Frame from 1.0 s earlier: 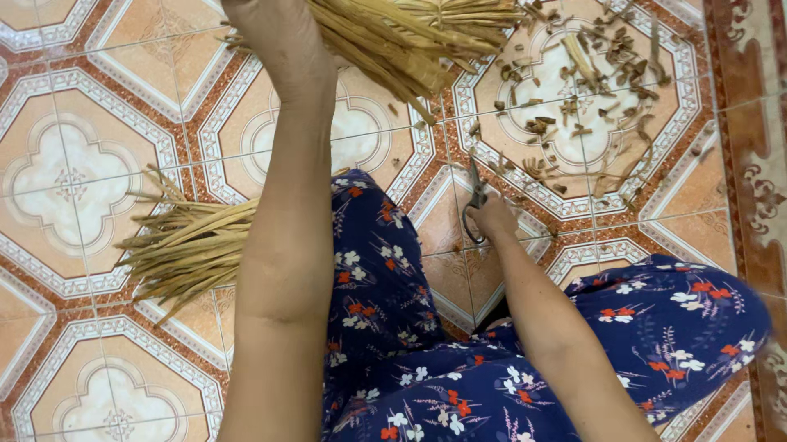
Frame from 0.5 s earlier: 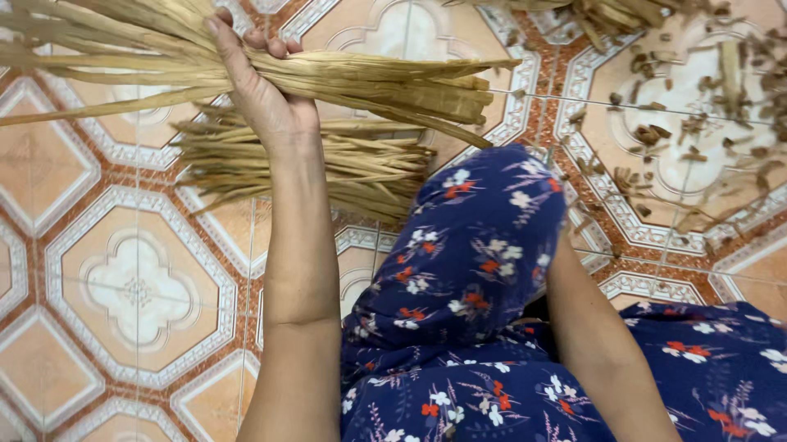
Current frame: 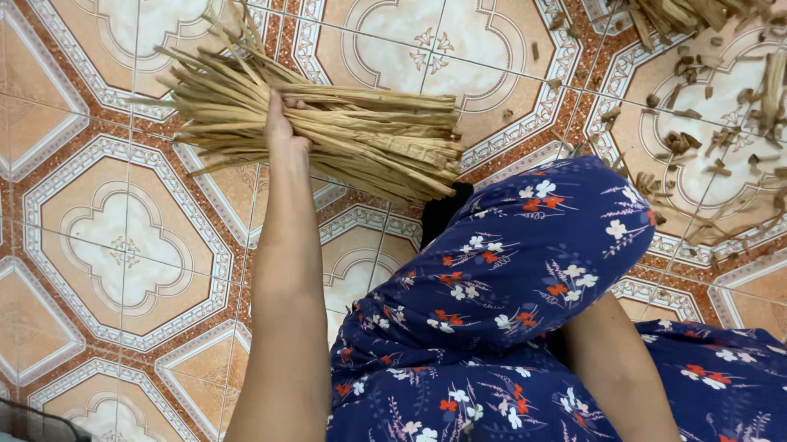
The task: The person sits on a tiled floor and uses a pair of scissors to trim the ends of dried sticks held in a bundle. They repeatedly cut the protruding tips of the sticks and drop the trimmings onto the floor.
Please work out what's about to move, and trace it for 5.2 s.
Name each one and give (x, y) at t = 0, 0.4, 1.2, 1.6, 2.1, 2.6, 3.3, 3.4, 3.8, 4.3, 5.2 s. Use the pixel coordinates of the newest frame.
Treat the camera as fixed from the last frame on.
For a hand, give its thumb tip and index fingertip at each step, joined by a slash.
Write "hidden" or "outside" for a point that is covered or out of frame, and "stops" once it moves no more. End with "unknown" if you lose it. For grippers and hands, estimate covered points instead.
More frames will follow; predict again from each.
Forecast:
large bundle of dried sticks: (322, 165) (322, 165) (327, 156) (343, 105) (341, 115) (369, 145) (484, 109) (486, 110) (478, 113) (471, 117) (463, 117)
left hand: (267, 81)/(280, 89) (283, 104)/(296, 122) (395, 188)/(423, 163) (430, 111)/(441, 59) (447, 101)/(417, 23) (461, 179)/(473, 103) (559, 171)/(609, 86) (558, 173)/(610, 90) (560, 172)/(596, 89) (563, 173)/(582, 95) (564, 151)/(575, 111)
right hand: (545, 188)/(546, 184) (551, 180)/(548, 174) (525, 190)/(525, 177) (490, 187)/(488, 183) (435, 164)/(433, 170) (462, 172)/(453, 171) (693, 171)/(696, 163) (703, 149)/(713, 139) (707, 147)/(680, 140) (583, 203)/(571, 200) (550, 180)/(556, 157)

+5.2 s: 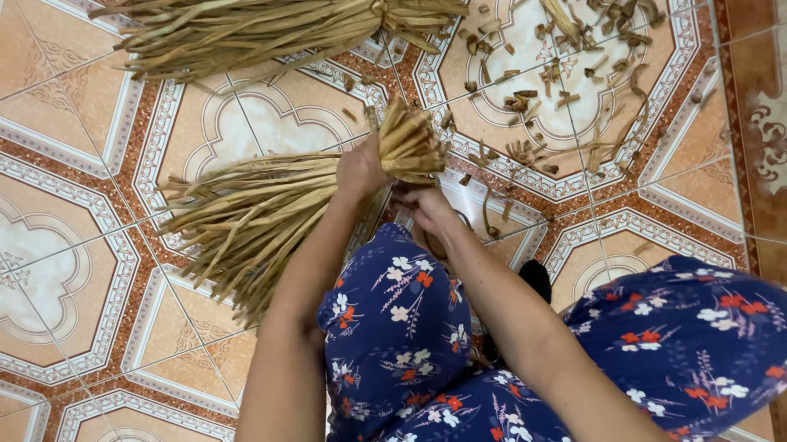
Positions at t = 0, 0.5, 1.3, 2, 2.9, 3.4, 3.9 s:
large bundle of dried sticks: (307, 196) (252, 212) (400, 264) (385, 259) (365, 227) (358, 226) (362, 220)
thin dried strip: (623, 135) (623, 135) (575, 160) (603, 166) hidden hidden hidden
left hand: (391, 174)/(375, 140) (312, 223)/(305, 168) (467, 279)/(430, 191) (461, 262)/(426, 176) (463, 242)/(416, 145) (458, 234)/(412, 137) (465, 236)/(412, 126)
right hand: (403, 197)/(397, 177) (369, 184)/(357, 180) (586, 153)/(603, 142) (612, 131)/(618, 123) (428, 128)/(417, 123) (427, 124)/(417, 120) (443, 112)/(431, 106)

